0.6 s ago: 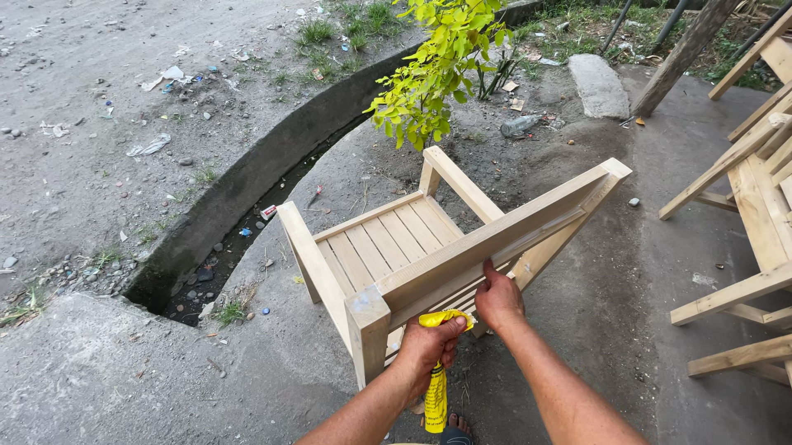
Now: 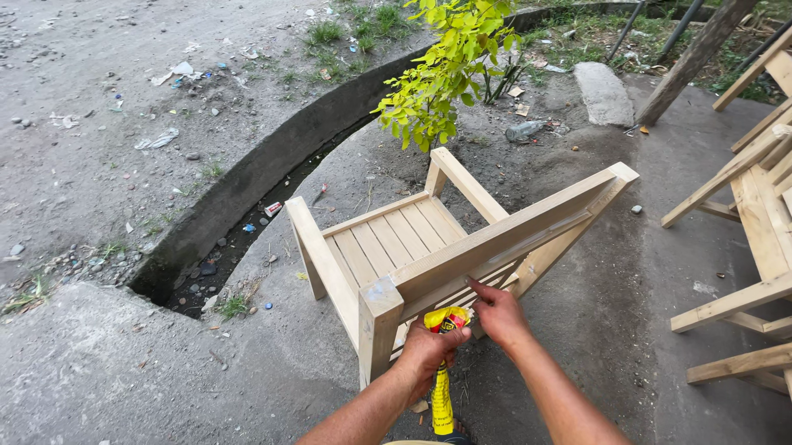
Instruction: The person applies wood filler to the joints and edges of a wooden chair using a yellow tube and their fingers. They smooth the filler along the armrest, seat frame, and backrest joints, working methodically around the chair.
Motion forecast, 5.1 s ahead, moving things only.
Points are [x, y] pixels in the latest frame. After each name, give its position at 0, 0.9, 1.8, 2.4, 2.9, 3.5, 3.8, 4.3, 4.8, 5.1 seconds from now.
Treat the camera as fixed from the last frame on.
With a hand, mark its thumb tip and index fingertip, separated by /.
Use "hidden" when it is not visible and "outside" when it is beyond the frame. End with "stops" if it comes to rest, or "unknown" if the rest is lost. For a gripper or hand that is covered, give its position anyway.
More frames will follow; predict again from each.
yellow wood filler tube: [441, 368] [473, 354] [484, 336] [460, 334] [446, 351] [424, 366] [414, 373] [402, 378] [388, 387] [382, 389]
left hand: [470, 332]/[459, 326] [489, 302]/[489, 318] [494, 285]/[496, 295] [467, 286]/[471, 296] [463, 300]/[465, 313] [448, 316]/[451, 326] [439, 323]/[443, 332] [428, 329]/[431, 339] [415, 336]/[418, 347] [407, 337]/[409, 347]
right hand: [476, 302]/[468, 279] [507, 307]/[494, 296] [516, 294]/[508, 286] [502, 278]/[492, 259] [493, 266]/[495, 245] [477, 277]/[479, 253] [467, 283]/[469, 259] [451, 295]/[454, 267] [430, 313]/[441, 278] [408, 325]/[414, 295]

